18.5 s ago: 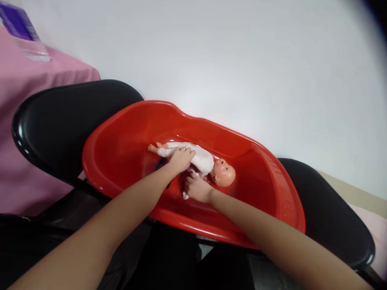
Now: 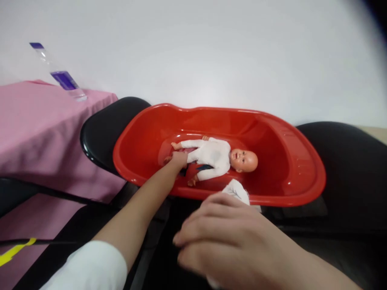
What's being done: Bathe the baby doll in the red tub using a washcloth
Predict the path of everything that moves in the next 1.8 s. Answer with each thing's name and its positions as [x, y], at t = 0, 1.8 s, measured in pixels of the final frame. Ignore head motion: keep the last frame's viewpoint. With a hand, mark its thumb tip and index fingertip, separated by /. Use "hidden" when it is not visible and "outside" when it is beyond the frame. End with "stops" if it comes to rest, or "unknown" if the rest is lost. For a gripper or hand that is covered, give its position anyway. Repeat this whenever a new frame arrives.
white patterned washcloth: [237, 193] [212, 148]
right hand: [203, 251]/[174, 265] [227, 136]/[214, 124]

